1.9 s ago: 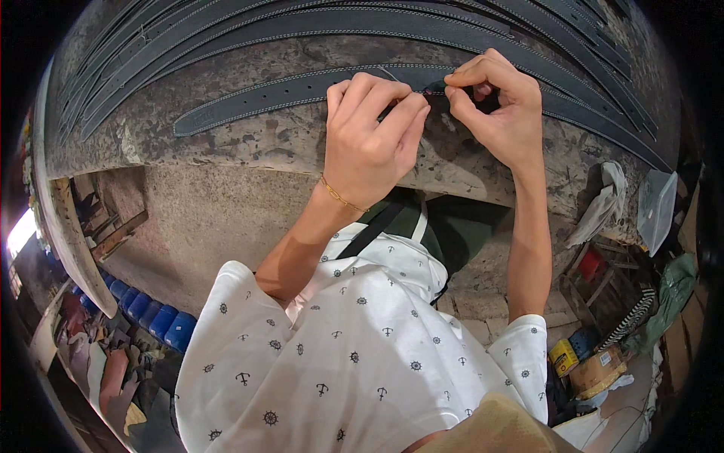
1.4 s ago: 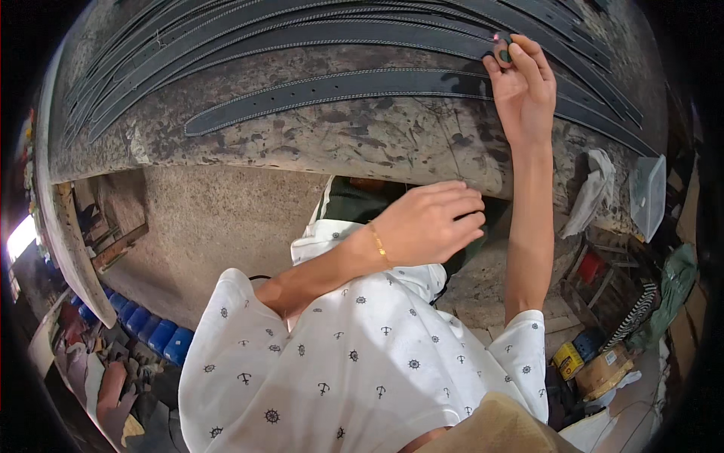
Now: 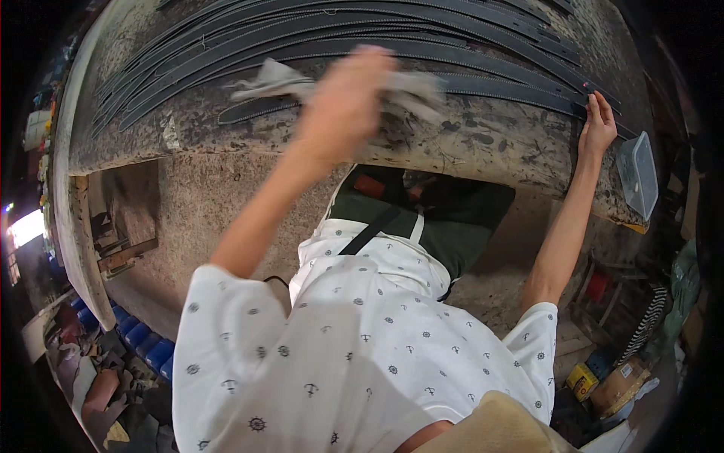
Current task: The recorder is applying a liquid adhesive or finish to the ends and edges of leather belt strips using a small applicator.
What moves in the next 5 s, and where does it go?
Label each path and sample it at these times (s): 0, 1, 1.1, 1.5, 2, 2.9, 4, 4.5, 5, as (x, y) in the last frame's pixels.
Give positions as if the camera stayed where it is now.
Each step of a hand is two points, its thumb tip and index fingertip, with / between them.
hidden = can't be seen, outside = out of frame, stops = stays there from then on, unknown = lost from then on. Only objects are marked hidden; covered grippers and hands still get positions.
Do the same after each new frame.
dark stitched leather belt strip: (450, 85) (434, 79) (429, 77) (439, 78) (441, 79) (430, 79) (419, 71) (424, 70) (421, 82)
small green applicator with pink tip: (590, 89) (587, 89) (587, 87) (582, 84) (583, 84) (573, 78) (433, 72) (439, 72) (515, 55)
grey cloth rag: (339, 88) (327, 72) (227, 82) (185, 108) (185, 108) (185, 108) (185, 108) (185, 108) (184, 102)
left hand: (367, 88)/(389, 60) (342, 115)/(348, 79) (237, 105)/(241, 85) (415, 106)/(426, 84) (412, 104)/(423, 88) (410, 95)/(417, 77) (408, 78)/(410, 73) (412, 77)/(413, 71) (202, 96)/(195, 84)
right hand: (593, 95)/(595, 89) (592, 95)/(593, 90) (591, 93)/(592, 87) (587, 89)/(588, 84) (588, 90)/(589, 84) (578, 86)/(582, 78) (443, 67)/(442, 64) (451, 72)/(450, 69) (522, 42)/(520, 39)

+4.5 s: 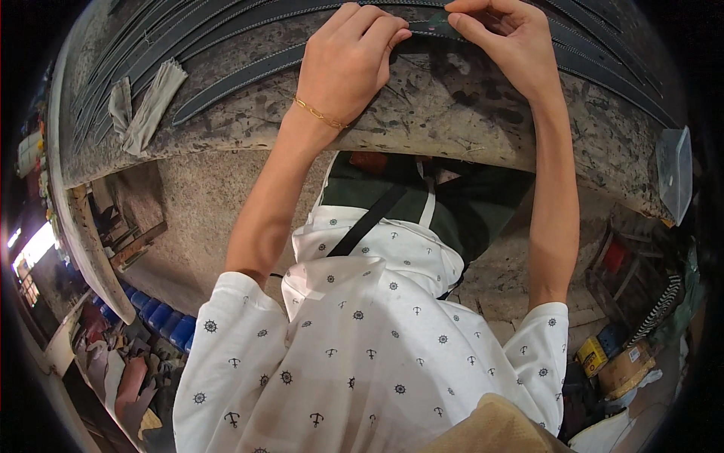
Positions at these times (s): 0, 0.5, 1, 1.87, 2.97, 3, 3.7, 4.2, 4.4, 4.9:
dark stitched leather belt strip: (421, 22) (418, 36) (497, 38) (430, 33) (413, 21) (414, 21) (412, 22) (412, 23) (409, 21) (435, 29)
small green applicator with pink tip: (441, 23) (542, 5) (561, 3) (545, 2) (417, 17) (417, 16) (417, 16) (416, 17) (416, 15) (564, 18)
grey cloth rag: (145, 109) (144, 107) (369, 26) (196, 83) (196, 83) (196, 83) (196, 83) (196, 83) (196, 83) (249, 51)
left hand: (403, 33)/(402, 25) (161, 95)/(154, 83) (476, 94)/(471, 35) (388, 64)/(408, 41) (374, 26)/(373, 22) (374, 26)/(373, 21) (374, 27)/(373, 21) (374, 28)/(373, 21) (373, 32)/(371, 23) (310, 75)/(296, 30)
right hand: (457, 22)/(456, 19) outside (572, 3)/outside outside (428, 10)/(430, 12) (428, 10)/(430, 12) (429, 9)/(431, 10) (426, 12)/(429, 12) (428, 10)/(430, 10) (574, 21)/(571, 10)

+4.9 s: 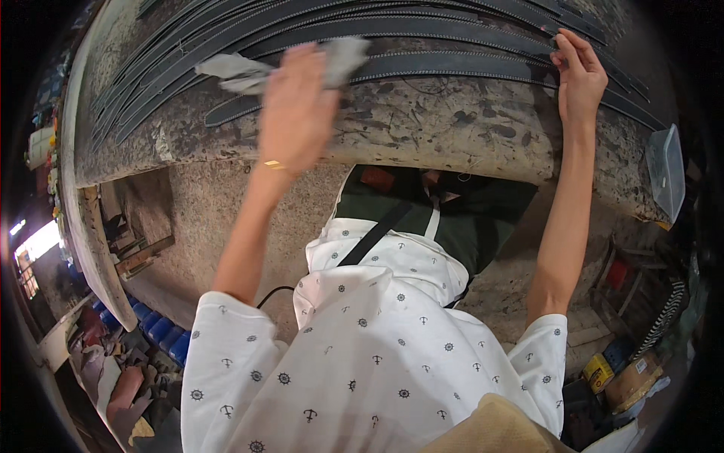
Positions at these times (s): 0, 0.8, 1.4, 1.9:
dark stitched leather belt strip: (430, 63) (430, 63) (466, 72) (451, 77)
small green applicator with pink tip: (555, 40) (577, 33) (568, 41) (523, 24)
grey cloth rag: (283, 68) (179, 100) stops
left hand: (333, 94)/(322, 53) (297, 63)/(291, 42) (365, 63)/(386, 55) (424, 79)/(424, 46)
right hand: (564, 41)/(562, 31) (589, 40)/(585, 29) (576, 47)/(571, 34) (534, 33)/(528, 22)

